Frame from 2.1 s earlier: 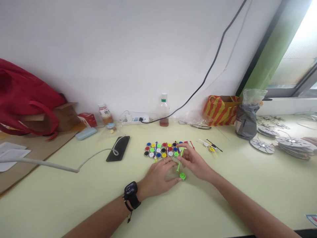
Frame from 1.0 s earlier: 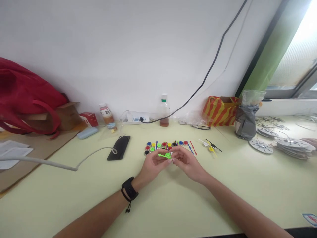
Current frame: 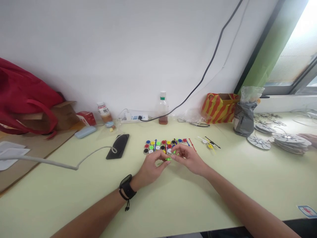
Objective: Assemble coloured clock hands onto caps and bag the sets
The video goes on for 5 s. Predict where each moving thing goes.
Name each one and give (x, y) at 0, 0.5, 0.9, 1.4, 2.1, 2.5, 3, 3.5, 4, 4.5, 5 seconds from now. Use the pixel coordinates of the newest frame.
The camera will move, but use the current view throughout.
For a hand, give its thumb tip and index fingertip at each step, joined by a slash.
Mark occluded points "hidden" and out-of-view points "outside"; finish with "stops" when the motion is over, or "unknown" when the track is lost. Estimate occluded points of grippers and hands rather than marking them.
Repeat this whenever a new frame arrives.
green clock hand: (168, 159) (171, 159) (170, 157) (170, 155) (190, 139) (200, 140) (200, 140) hidden hidden hidden hidden
green round cap: (168, 159) (169, 155) (169, 155) (169, 155) (189, 137) (201, 141) (202, 140) hidden hidden hidden hidden
left hand: (170, 161)/(169, 161) (169, 157)/(167, 154) (168, 155)/(166, 152) (169, 158)/(166, 154) (170, 159)/(170, 155) (171, 162)/(171, 161) (172, 164)/(172, 166) (173, 166)/(172, 168) stops
right hand: (172, 156)/(172, 154) (177, 150)/(174, 146) (176, 152)/(174, 146) (172, 156)/(172, 157) (191, 138)/(191, 139) (204, 146)/(202, 148) (201, 142)/(199, 142) (196, 141)/(195, 144) (195, 144)/(190, 143) stops

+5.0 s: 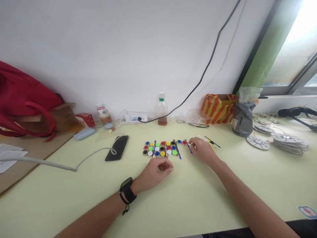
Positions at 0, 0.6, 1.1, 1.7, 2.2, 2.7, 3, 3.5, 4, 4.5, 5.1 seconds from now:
red clock hand: (191, 145) (192, 153) (178, 167) (177, 161) (169, 159) (167, 158) (168, 160) (171, 160) (170, 160) (169, 156) (172, 155)
red round cap: (185, 142) (187, 159) (172, 172) (166, 158) (167, 160) (166, 158) (167, 160) (170, 161) (169, 156) (169, 156) (171, 156)
left hand: (173, 169)/(172, 171) (173, 171)/(174, 170) (177, 178)/(176, 174) (172, 168)/(169, 157) (173, 168)/(172, 157) (171, 162)/(172, 157) (170, 164)/(172, 158) (171, 165)/(173, 161) (168, 159)/(167, 154) (169, 160)/(169, 155) (171, 165)/(171, 157)
right hand: (194, 146)/(190, 146) (195, 154)/(197, 155) (183, 169)/(181, 173) (176, 156)/(179, 160) (175, 157)/(173, 158) (172, 159)/(172, 158) (173, 157)/(173, 158) (174, 155)/(173, 154) (176, 155)/(172, 150) (172, 157)/(172, 158) (171, 158)/(171, 159)

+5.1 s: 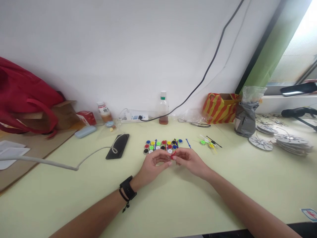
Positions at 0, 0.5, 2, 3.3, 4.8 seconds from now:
red clock hand: (173, 155) (204, 131) hidden (198, 141) (198, 141)
red round cap: (172, 155) (203, 131) hidden (199, 142) (199, 142)
blue clock hand: (189, 143) (189, 143) (188, 142) (186, 166) (165, 155)
blue round cap: (180, 141) (180, 141) (180, 141) (181, 173) (169, 157)
left hand: (172, 164)/(172, 156) (173, 166)/(174, 163) (174, 170)/(175, 171) (179, 179)/(180, 167) (169, 158)/(172, 155)
right hand: (173, 157)/(172, 158) (202, 133)/(201, 133) (190, 145)/(186, 143) (189, 166)/(189, 170) (173, 160)/(174, 160)

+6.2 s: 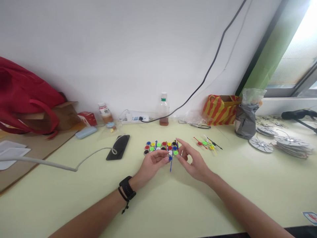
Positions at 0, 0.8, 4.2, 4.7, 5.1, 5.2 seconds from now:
blue clock hand: (171, 163) (170, 160) (198, 149) stops
blue round cap: (170, 157) (170, 158) (198, 150) stops
right hand: (179, 157)/(178, 140) (173, 160)/(174, 162) unknown

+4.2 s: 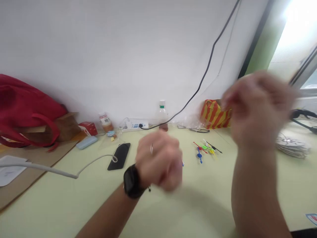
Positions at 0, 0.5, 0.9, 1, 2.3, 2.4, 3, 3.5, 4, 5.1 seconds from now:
small clear plastic bag: hidden hidden hidden hidden (193, 125) (193, 125) (197, 125) (178, 125) (169, 153) (172, 150)

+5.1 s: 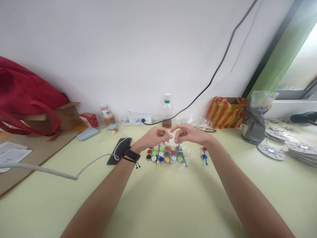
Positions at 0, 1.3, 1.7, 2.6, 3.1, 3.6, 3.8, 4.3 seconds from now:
small clear plastic bag: (177, 149) (169, 131) (173, 132) (182, 138) (184, 136) (181, 136) (182, 135) (182, 127)
left hand: (173, 137)/(171, 139) (161, 121)/(163, 124) (160, 120)/(164, 124) (157, 114)/(176, 130) (171, 128)/(166, 112) (175, 144)/(183, 124) (173, 143)/(181, 125) (168, 140)/(167, 122)
right hand: (177, 143)/(171, 135) (176, 125)/(178, 127) (181, 123)/(172, 126) (186, 122)/(159, 133) (190, 116)/(165, 124) (180, 118)/(162, 135) (179, 117)/(163, 135) (191, 126)/(190, 130)

